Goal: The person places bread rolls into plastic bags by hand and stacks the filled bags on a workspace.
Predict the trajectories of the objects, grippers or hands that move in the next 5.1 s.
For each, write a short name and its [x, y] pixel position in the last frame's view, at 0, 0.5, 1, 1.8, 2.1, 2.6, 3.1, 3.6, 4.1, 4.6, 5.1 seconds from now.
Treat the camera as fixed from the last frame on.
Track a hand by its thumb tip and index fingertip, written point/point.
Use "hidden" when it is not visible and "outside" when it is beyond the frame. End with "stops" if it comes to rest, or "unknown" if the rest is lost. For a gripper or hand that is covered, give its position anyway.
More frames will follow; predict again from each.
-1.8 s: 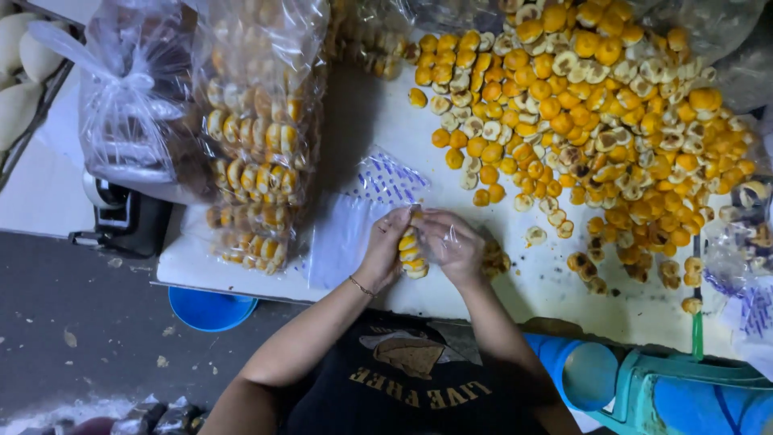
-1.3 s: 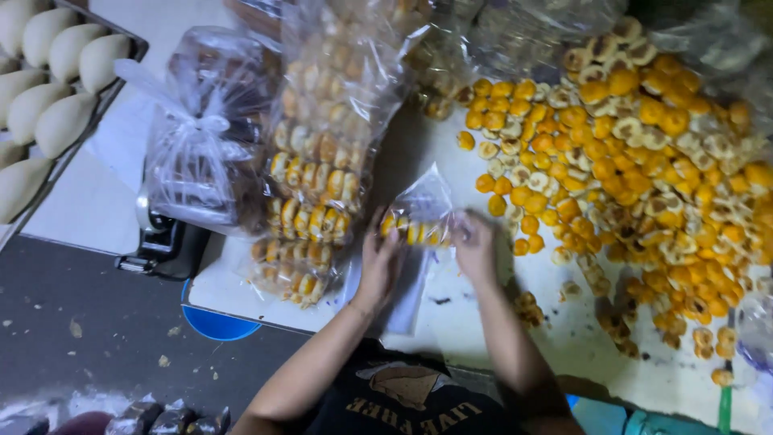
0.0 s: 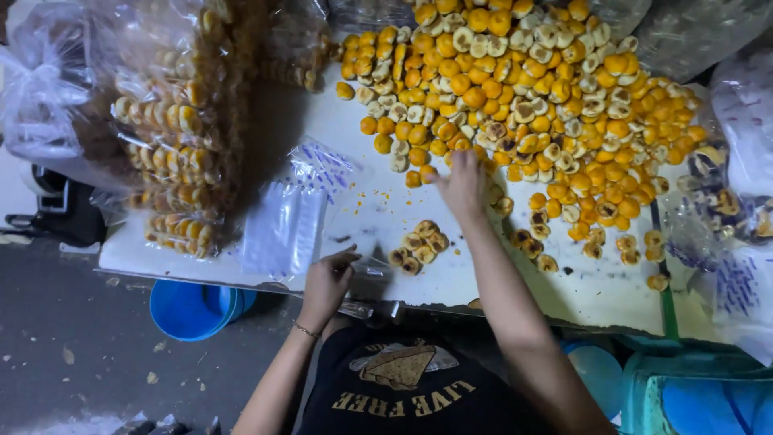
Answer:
small clear plastic bag: [366, 266] [334, 280] [327, 253] [311, 240] [322, 252] [349, 276] [361, 307] [330, 284] [338, 248] [335, 225] [378, 263]
stack of yellow bread rolls: hidden hidden [419, 173] [408, 173] [421, 182] [429, 166] [422, 165] [376, 153] [366, 191] [369, 217] [371, 246]
left hand: [351, 267]/[359, 260] [321, 286]/[331, 275] [307, 258]/[314, 258] [296, 240]/[305, 239] [301, 246]/[311, 244] [327, 276]/[335, 271] [336, 306]/[343, 300] [311, 279]/[321, 281] [338, 232]/[351, 227] [353, 247]/[367, 227] [344, 263]/[364, 236]
right hand: [428, 183]/[444, 165] [429, 205]/[424, 200] [416, 186]/[420, 176] [409, 190]/[407, 177] [424, 195]/[419, 179] [421, 178]/[426, 163] [410, 171]/[421, 152] [374, 162]/[378, 141] [363, 210]/[383, 166] [370, 263]/[358, 251] [383, 281]/[383, 273]

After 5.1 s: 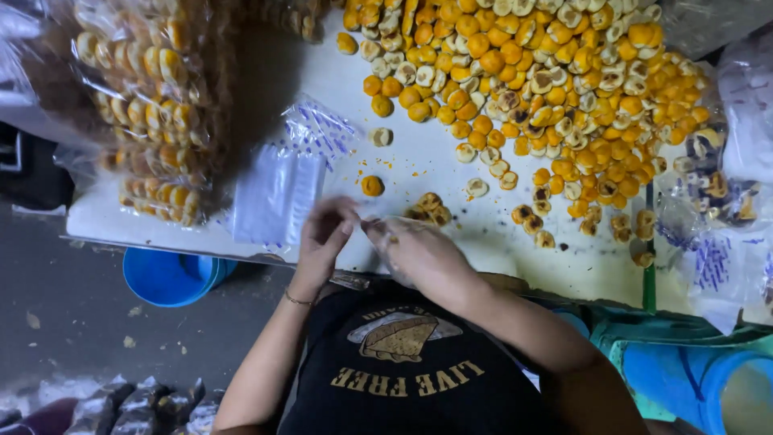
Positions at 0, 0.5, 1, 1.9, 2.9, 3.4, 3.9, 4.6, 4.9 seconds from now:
small clear plastic bag: [389, 242] [402, 238] [371, 215] [289, 15] [278, 26] stops
stack of yellow bread rolls: [380, 222] [382, 256] [353, 226] [283, 30] [275, 36] stops
small clear plastic bag: hidden hidden hidden hidden [353, 251] [348, 263] [320, 237] [309, 216] [325, 227]
stack of yellow bread rolls: hidden hidden hidden hidden [487, 136] [464, 152] [461, 156] [461, 141] [431, 122]
left hand: [360, 244]/[375, 213] [371, 220]/[375, 228] [350, 191]/[351, 190] [282, 225]/[282, 228] [337, 248]/[342, 238] [328, 259]/[338, 247] [304, 240]/[316, 231] [296, 213]/[307, 215] [303, 210]/[321, 211]
right hand: [388, 258]/[386, 249] [460, 200]/[474, 191] [404, 220]/[387, 196] [298, 29]/[311, 18] [483, 147]/[485, 128] [456, 156]/[470, 148] [452, 160]/[461, 153] [450, 145]/[467, 130] [418, 133]/[435, 111]

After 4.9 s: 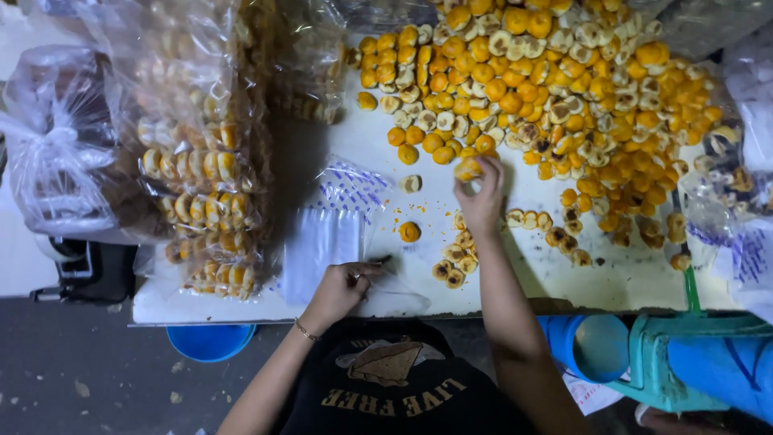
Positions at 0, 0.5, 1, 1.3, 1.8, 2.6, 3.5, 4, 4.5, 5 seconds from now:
small clear plastic bag: [394, 294] [398, 292] [415, 274] [411, 282] [403, 294] [366, 249] [308, 122] stops
stack of yellow bread rolls: [469, 170] [405, 213] [401, 246] [398, 266] [382, 307] [352, 257] [308, 132] stops
small clear plastic bag: hidden hidden hidden hidden hidden hidden hidden [401, 292] [412, 312] [398, 315]
left hand: [367, 277]/[383, 275] [399, 283]/[399, 268] [453, 304]/[454, 277] [478, 336]/[484, 303] [364, 282]/[369, 287] [337, 223]/[345, 215] [347, 287]/[337, 275] [391, 280]/[389, 276] [389, 314]/[395, 301] [367, 310]/[372, 304]
right hand: [455, 180]/[472, 160] [410, 234]/[407, 200] [413, 275]/[404, 274] [418, 288]/[407, 287] [402, 315]/[380, 278] [387, 241]/[391, 221] [324, 208]/[325, 177] [397, 262]/[392, 264] [477, 175]/[491, 157] [500, 184]/[494, 167]

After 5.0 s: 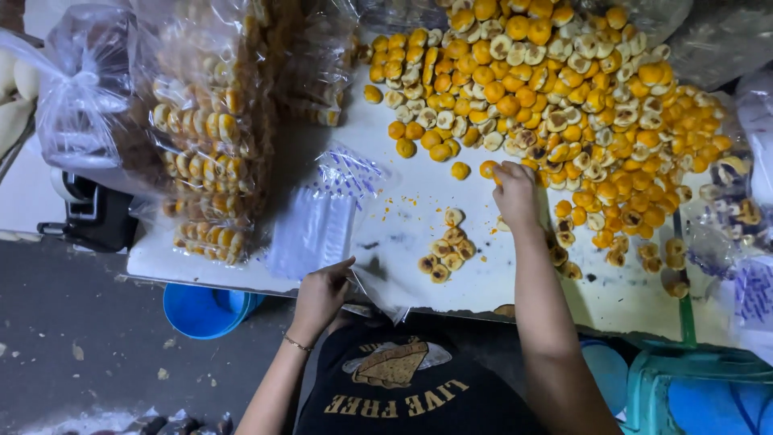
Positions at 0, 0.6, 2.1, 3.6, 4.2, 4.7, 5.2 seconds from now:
small clear plastic bag: [377, 294] [356, 275] [417, 286] [370, 271] [376, 249] [359, 229] [305, 118]
stack of yellow bread rolls: [495, 173] [483, 164] [437, 167] [370, 212] [389, 240] [365, 234] [307, 130]
left hand: [347, 285]/[353, 280] [333, 264]/[341, 266] [398, 291]/[406, 299] [360, 273]/[380, 259] [375, 232]/[394, 226] [352, 221]/[358, 211] [329, 264]/[323, 264]
right hand: [498, 187]/[494, 169] [472, 171]/[485, 158] [434, 186]/[443, 152] [370, 225]/[376, 200] [390, 258]/[381, 222] [383, 235]/[383, 223] [312, 114]/[307, 106]

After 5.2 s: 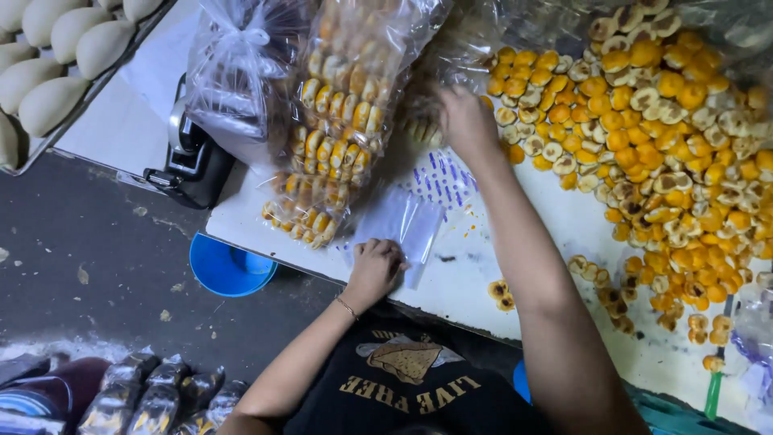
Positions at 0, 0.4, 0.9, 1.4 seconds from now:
stack of yellow bread rolls: [423, 129] [438, 137] stops
small clear plastic bag: hidden [430, 246] [463, 296] [449, 311]
yellow bread roll: hidden hidden [577, 171] [519, 191]
left hand: [405, 267]/[397, 265] [431, 252]/[431, 232] [445, 291]/[451, 281] [428, 309]/[441, 299]
right hand: [435, 116]/[431, 106] [436, 240]/[433, 236] [549, 198]/[557, 186] [502, 192]/[515, 182]

